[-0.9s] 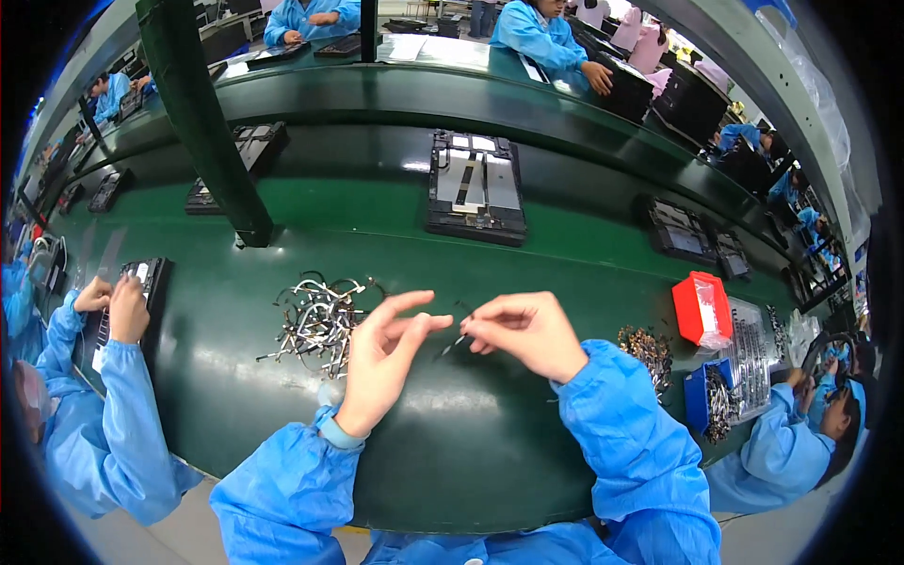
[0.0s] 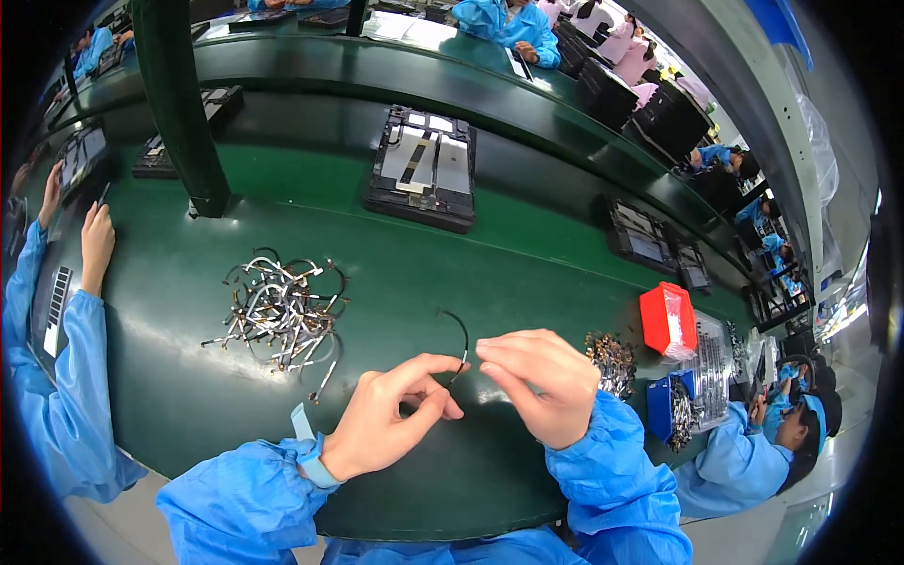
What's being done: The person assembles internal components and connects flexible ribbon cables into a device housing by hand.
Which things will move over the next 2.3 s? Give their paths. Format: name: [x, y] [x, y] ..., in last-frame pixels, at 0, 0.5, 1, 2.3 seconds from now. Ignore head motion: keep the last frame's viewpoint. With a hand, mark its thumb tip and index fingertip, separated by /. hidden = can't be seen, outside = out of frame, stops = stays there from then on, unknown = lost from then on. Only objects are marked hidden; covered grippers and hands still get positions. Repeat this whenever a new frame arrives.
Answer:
thin black ribbon cable: [466, 340] [462, 361] [475, 382] [461, 375]
black tablet housing with gray battery: [643, 236] [643, 236] [643, 236] [602, 185]
left hand: [438, 401]/[459, 364] [452, 421]/[476, 378] [447, 428]/[470, 402] [443, 416]/[454, 399]
right hand: [488, 366]/[487, 351] [476, 392]/[471, 368] [692, 263]/[686, 265] [645, 185]/[633, 196]

